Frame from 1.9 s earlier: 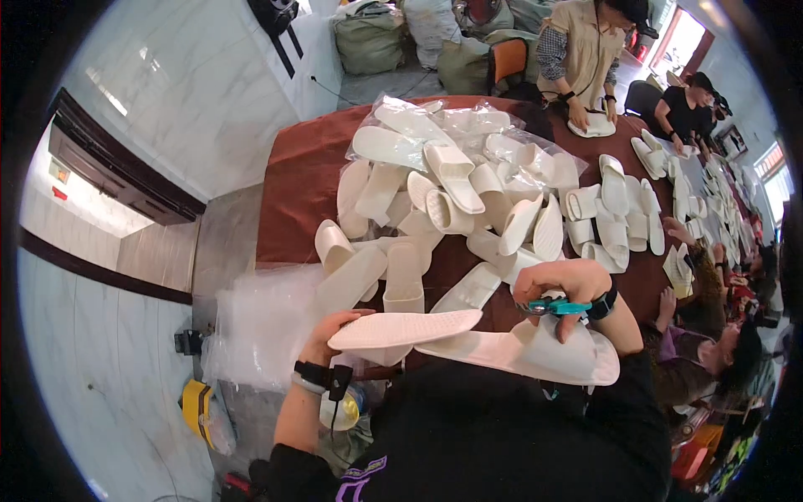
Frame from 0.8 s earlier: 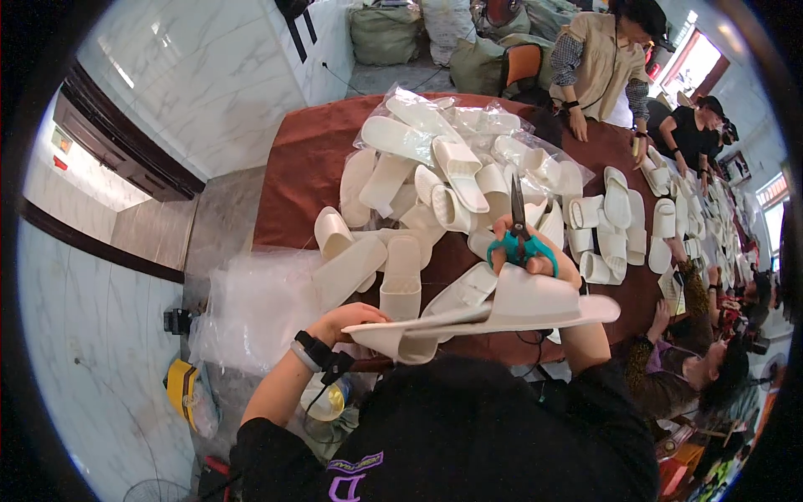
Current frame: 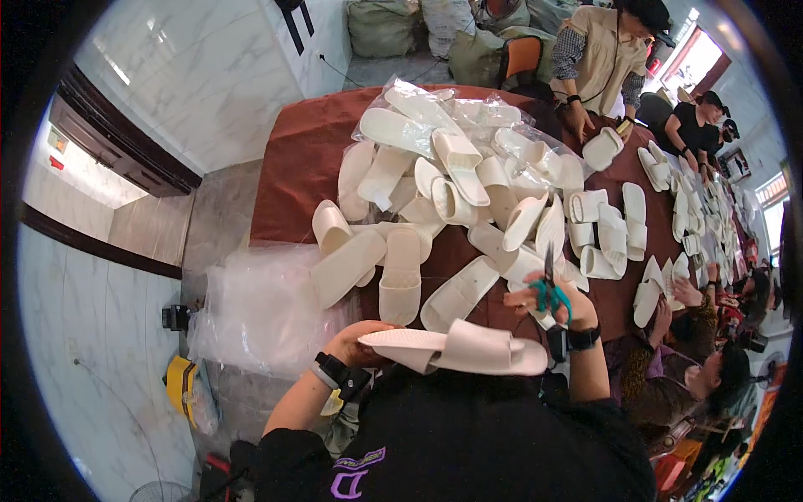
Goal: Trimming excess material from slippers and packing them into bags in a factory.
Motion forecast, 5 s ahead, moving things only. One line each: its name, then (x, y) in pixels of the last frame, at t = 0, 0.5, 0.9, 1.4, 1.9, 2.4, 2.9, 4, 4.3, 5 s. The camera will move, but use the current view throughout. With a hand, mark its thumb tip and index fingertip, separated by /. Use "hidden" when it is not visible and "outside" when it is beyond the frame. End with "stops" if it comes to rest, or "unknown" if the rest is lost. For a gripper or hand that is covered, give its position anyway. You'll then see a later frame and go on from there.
teal-handled scissors: (548, 286) (557, 288) (524, 274) (487, 311) (503, 324) (523, 319) (545, 312) (618, 280) (619, 257) (524, 312)
white slipper: (420, 348) (489, 272) (433, 291) (431, 298) (435, 287) (538, 279) (505, 298) (615, 202) (621, 231) (618, 233)
white slipper: (477, 351) (441, 281) (463, 314) (465, 326) (470, 314) (554, 303) (538, 334) (621, 230) (639, 237) (641, 244)
left hand: (397, 328)/(412, 336) (385, 299)/(408, 304) (399, 277)/(409, 276) (392, 302)/(384, 293) (397, 289)/(393, 270) (466, 297)/(438, 225) (468, 273)/(482, 264) (241, 296)/(242, 286) (250, 359)/(251, 355) (362, 335)/(348, 321)
right hand: (565, 320)/(522, 280) (540, 283)/(542, 269) (509, 270)/(515, 265) (472, 328)/(482, 301) (491, 337)/(492, 309) (531, 314)/(523, 292) (541, 318)/(525, 305) (618, 267)/(614, 260) (626, 242)/(621, 237) (509, 294)/(492, 298)

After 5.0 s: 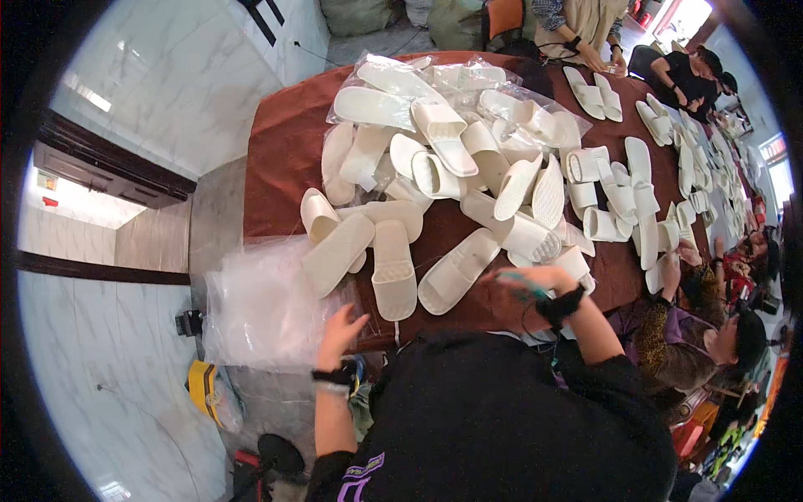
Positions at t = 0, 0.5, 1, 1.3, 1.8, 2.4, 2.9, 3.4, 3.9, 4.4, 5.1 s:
teal-handled scissors: (524, 285) (449, 276) (469, 264) (503, 251) hidden hidden (540, 286) (629, 231) (564, 234) (547, 260) (526, 280)
white slipper: (394, 270) (394, 270) (368, 275) (277, 284) (410, 303) (436, 292) (431, 281) (629, 164) (635, 160) stops
white slipper: (458, 270) (458, 270) (458, 270) (469, 275) (489, 277) (488, 280) (474, 284) (623, 146) (626, 157) stops
white slipper: (338, 255) (338, 255) (338, 255) (338, 255) (338, 255) (338, 255) (338, 255) (338, 255) (338, 255) (338, 246) (383, 231)
left hand: (361, 322)/(346, 309) (391, 313)/(371, 300) (346, 312)/(345, 308) (245, 334)/(246, 324) (327, 284)/(339, 279) (378, 271)/(386, 266) (390, 282)/(403, 282) (309, 345)/(311, 348) (332, 335)/(331, 337) (337, 264)/(346, 261) (361, 229)/(365, 218)
right hand: (506, 267)/(489, 272) (433, 258)/(434, 283) (457, 277)/(467, 257) (495, 256)/(488, 245) (554, 254)/(524, 235) (520, 274)/(496, 262) (521, 289)/(512, 275) (645, 223)/(636, 205) (568, 216)/(546, 212) (544, 251)/(529, 237) (520, 280)/(507, 263)

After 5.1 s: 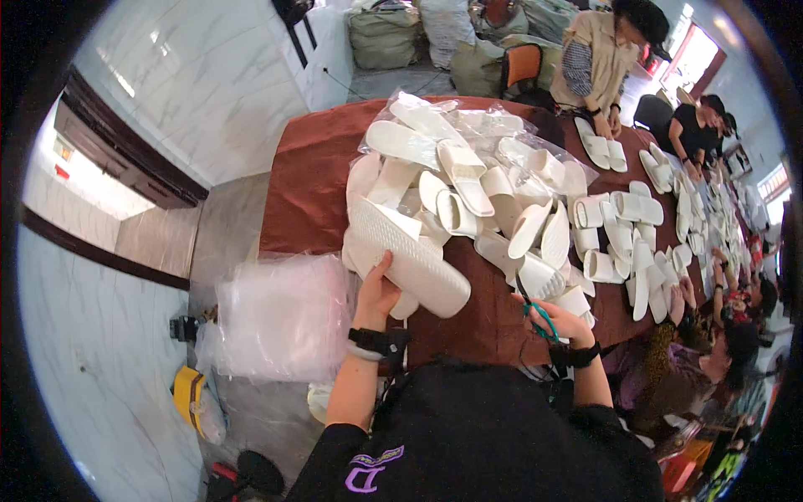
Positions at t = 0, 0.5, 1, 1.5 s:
teal-handled scissors: (534, 311) (481, 331) (463, 289) (418, 276)
white slipper: (409, 257) (398, 270) (376, 278) (350, 339)
left hand: (387, 254)/(390, 245) (380, 273)/(402, 268) (350, 289)/(378, 282) (329, 330)/(354, 302)
right hand: (529, 310)/(517, 296) (481, 328)/(457, 342) (460, 285)/(445, 297) (430, 281)/(429, 271)

